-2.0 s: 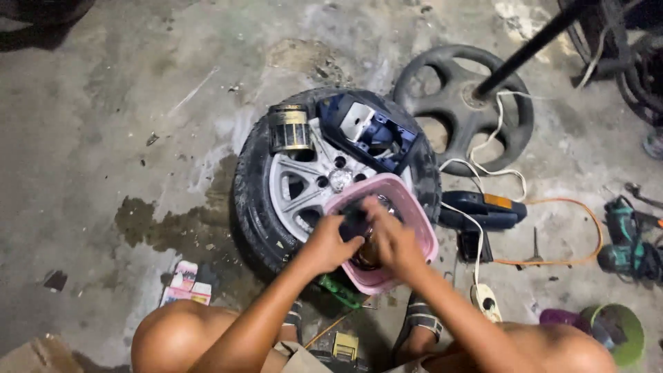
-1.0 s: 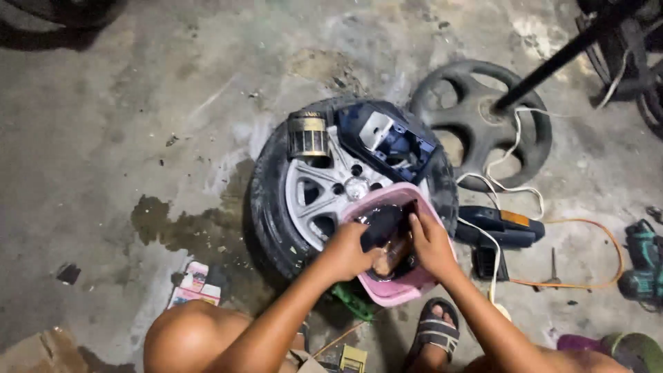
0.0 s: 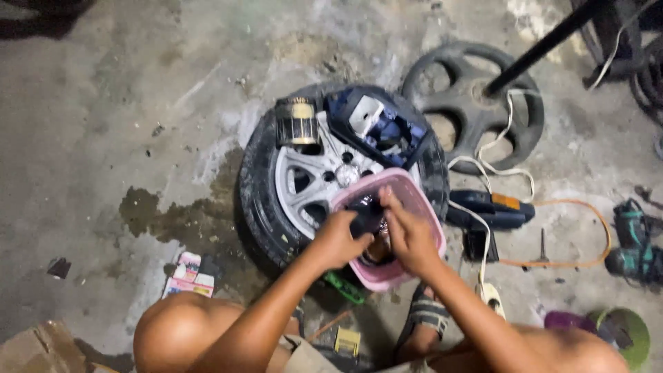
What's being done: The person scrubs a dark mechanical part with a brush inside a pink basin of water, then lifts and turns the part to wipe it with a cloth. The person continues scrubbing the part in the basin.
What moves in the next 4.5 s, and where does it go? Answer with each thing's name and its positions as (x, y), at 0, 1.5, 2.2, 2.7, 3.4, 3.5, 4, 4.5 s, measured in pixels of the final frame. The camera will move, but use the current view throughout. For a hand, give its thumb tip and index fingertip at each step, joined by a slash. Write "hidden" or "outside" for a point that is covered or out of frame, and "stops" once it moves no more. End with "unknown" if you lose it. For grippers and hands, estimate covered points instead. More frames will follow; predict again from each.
right hand: (388, 214)/(383, 189) (383, 204)/(373, 191) (385, 211)/(375, 196) (377, 215)/(369, 197) (383, 216)/(377, 200) (390, 206)/(387, 191) (379, 217)/(375, 200) (391, 245)/(383, 198)

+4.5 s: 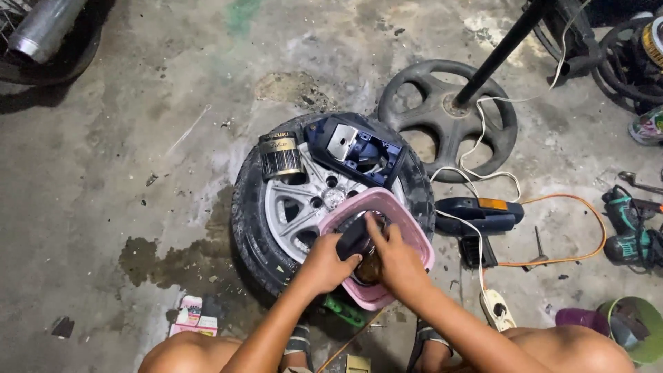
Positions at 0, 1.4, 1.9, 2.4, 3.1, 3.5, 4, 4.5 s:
black plastic part: (353, 237) (346, 234) (347, 233) (346, 253) (348, 243) (350, 236) stops
reddish-brown abrasive cloth: hidden hidden hidden (400, 219) (394, 232) (385, 231) (365, 213) (362, 213)
left hand: (358, 254)/(357, 250) (354, 254)/(348, 247) (353, 251)/(351, 232) (342, 280)/(335, 282) (349, 269)/(355, 252) (352, 259)/(355, 247) (365, 244)/(359, 229) (356, 248)/(360, 241)
right hand: (380, 260)/(367, 215) (363, 249)/(362, 208) (367, 215)/(362, 245) (399, 226)/(391, 198) (395, 230)/(390, 216) (383, 233)/(381, 227) (368, 232)/(364, 210) (365, 241)/(359, 211)

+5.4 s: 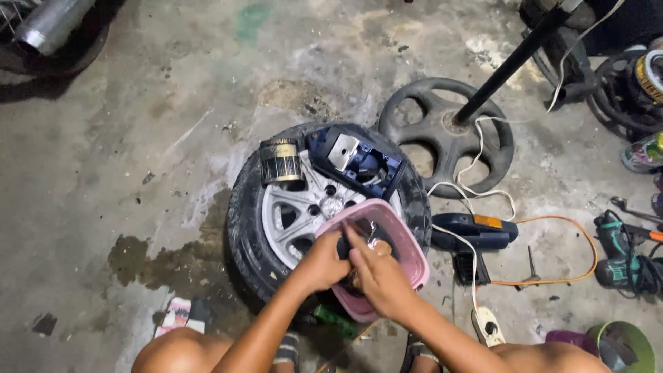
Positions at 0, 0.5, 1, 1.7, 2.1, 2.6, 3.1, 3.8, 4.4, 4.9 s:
left hand: (348, 256)/(360, 239) (356, 260)/(361, 251) (361, 252)/(366, 237) (358, 261)/(361, 252) (360, 264)/(364, 254) (361, 270)/(361, 256) (356, 264)/(356, 251) (358, 263)/(363, 255) (348, 265)/(350, 258) (356, 266)/(359, 259)
right hand: (355, 255)/(346, 225) (357, 258)/(349, 234) (368, 240)/(358, 216) (363, 247)/(354, 224) (362, 258)/(352, 236) (368, 247)/(359, 226) (372, 236)/(363, 217) (368, 241)/(359, 219) (361, 261)/(349, 231) (368, 253)/(364, 226)

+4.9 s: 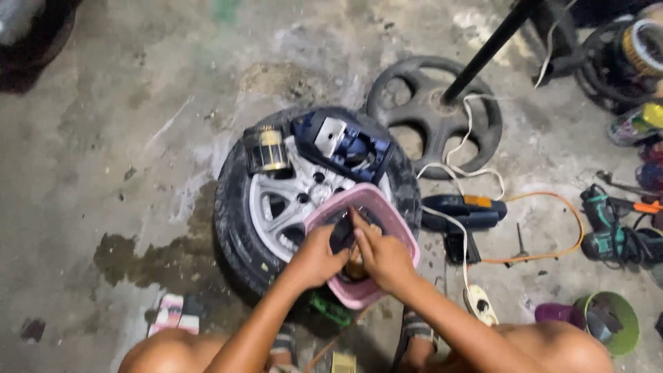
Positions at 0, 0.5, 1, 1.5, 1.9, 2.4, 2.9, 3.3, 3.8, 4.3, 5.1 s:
black plastic part: (341, 234) (340, 239) (341, 232) (338, 230) (339, 241) (329, 239) (335, 235) (344, 225) (349, 230) (346, 230) (355, 242)
reddish-brown abrasive cloth: (351, 216) (353, 213) (355, 210) hidden hidden hidden (361, 221) (363, 217) (368, 217) (362, 213) (372, 205)
left hand: (346, 249)/(349, 242) (347, 252)/(350, 247) (347, 249)/(349, 242) (347, 242)/(352, 238) (333, 264)/(334, 257) (326, 263)/(328, 243) (334, 270)/(334, 223) (347, 243)/(340, 214) (351, 244)/(352, 216) (356, 239)/(356, 215) (360, 256)/(364, 233)
right hand: (358, 235)/(352, 209) (354, 232)/(347, 211) (359, 220)/(351, 204) (354, 227)/(345, 206) (367, 240)/(368, 230) (358, 238)/(365, 236) (363, 229)/(358, 214) (366, 228)/(360, 204) (367, 242)/(367, 218) (355, 240)/(357, 211) (362, 218)/(367, 198)

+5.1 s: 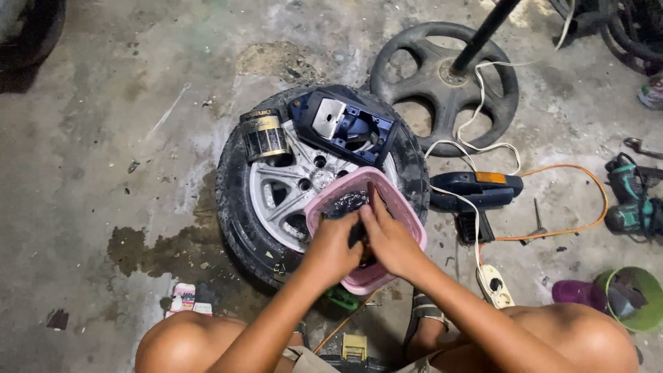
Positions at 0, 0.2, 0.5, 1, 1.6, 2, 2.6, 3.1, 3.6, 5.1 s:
black plastic part: (355, 232) (356, 233) (351, 224) (345, 227) (346, 230) (352, 228) (345, 220) (336, 219) (353, 218) (352, 218)
reddish-brown abrasive cloth: (370, 194) (370, 195) (363, 202) (352, 214) (359, 201) (368, 199) hidden hidden (369, 194) hidden
left hand: (360, 247)/(364, 222) (362, 250)/(364, 223) (357, 234)/(356, 212) (351, 238)/(354, 211) (353, 240)/(356, 215) (360, 244)/(359, 217) (346, 237)/(345, 209) (331, 241)/(332, 209) (351, 238)/(355, 204) (353, 236)/(360, 208)
right hand: (359, 209)/(365, 186) (359, 211)/(365, 190) (355, 228)/(362, 198) (345, 242)/(347, 209) (356, 223)/(357, 197) (366, 209)/(364, 191) (369, 217)/(374, 206) (370, 222)/(370, 213) (370, 224)/(368, 190) (347, 225)/(361, 198)

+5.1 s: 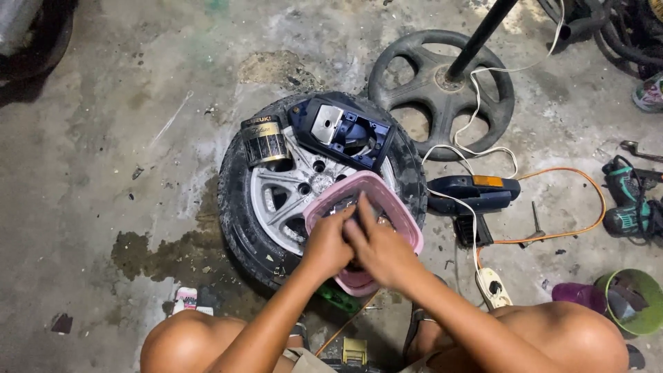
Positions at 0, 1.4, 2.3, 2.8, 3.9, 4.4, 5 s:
reddish-brown abrasive cloth: hidden (370, 201) (355, 190) hidden hidden hidden (380, 194)
right hand: (345, 226)/(358, 200) (356, 216)/(369, 197) (346, 229)/(357, 194) (344, 234)/(358, 199) (344, 223)/(362, 196) (344, 228)/(362, 203) (381, 202)/(378, 191)

